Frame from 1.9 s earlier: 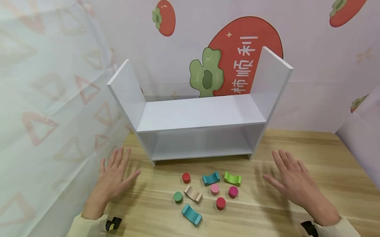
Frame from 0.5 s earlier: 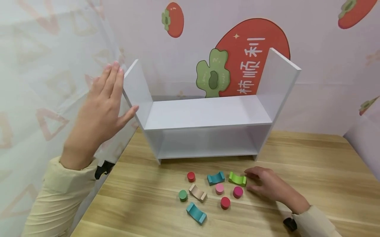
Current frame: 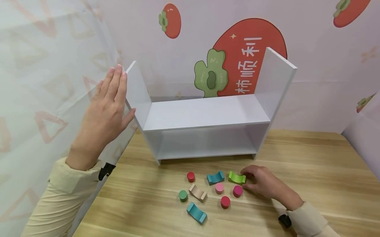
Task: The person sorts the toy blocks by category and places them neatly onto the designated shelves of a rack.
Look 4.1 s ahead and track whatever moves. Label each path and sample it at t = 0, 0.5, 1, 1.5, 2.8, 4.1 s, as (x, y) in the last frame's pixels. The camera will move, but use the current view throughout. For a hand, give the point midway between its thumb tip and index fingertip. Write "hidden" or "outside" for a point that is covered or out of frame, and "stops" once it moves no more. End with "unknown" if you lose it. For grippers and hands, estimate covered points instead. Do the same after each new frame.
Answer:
lime green arch block: (237, 178) (237, 178) (238, 178) (236, 173) (197, 158) (160, 122)
right hand: (242, 182) (242, 182) (243, 181) (242, 175) (203, 159) (166, 121)

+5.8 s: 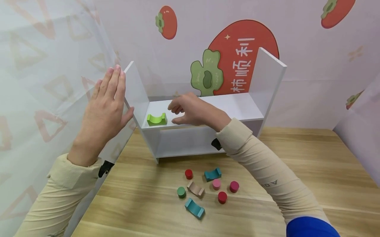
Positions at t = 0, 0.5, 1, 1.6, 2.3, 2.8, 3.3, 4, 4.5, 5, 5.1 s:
teal arch block: (213, 174) (213, 174) (213, 174) (213, 174) (213, 174) (213, 174) (211, 172) (209, 162) (202, 146) (192, 126) (189, 122)
right hand: (171, 118) (187, 132) (206, 156) (216, 170) (217, 175) (217, 175) (216, 173) (214, 162) (208, 147) (197, 128) (195, 125)

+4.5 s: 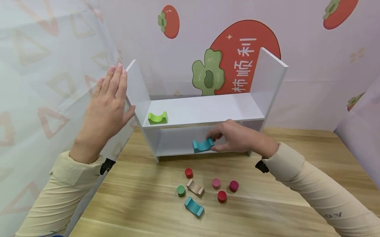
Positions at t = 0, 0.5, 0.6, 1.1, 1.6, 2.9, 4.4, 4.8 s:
teal arch block: (203, 145) (193, 125) (191, 121) (188, 113) (184, 115) stops
right hand: (208, 146) (198, 127) (196, 124) (194, 114) (190, 115) (193, 114) (203, 170) (200, 186)

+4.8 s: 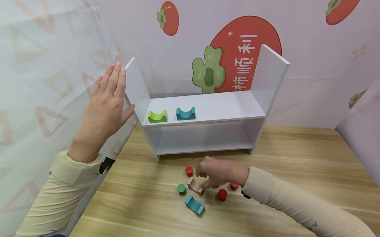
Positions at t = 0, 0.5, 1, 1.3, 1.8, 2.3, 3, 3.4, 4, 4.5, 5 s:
natural wood arch block: (196, 187) (195, 186) (195, 186) (195, 186) (197, 181) (207, 164) (216, 127) (214, 113) stops
right hand: (201, 185) (202, 190) (202, 192) (202, 191) (202, 181) (214, 165) (224, 128) (222, 113) (221, 111) (220, 111) (223, 107)

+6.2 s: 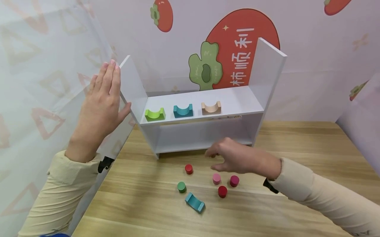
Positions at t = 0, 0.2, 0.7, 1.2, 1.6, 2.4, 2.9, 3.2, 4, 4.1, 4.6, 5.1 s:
teal arch block: (195, 203) (195, 203) (195, 203) (193, 202) (194, 203) (199, 193) (205, 179) (213, 164) (237, 109) (238, 105) stops
right hand: (209, 165) (206, 178) (205, 200) (200, 211) (199, 214) (203, 194) (210, 179) (219, 164) (245, 110) (245, 105) stops

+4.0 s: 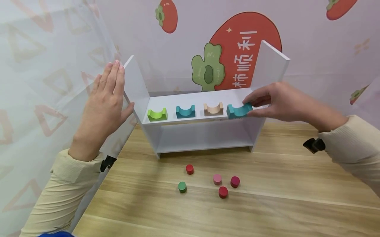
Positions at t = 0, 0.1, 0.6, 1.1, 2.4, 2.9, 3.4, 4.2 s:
right hand: (247, 111) (247, 107) (246, 104) (247, 105) (242, 120) (240, 154) (239, 176) (235, 182)

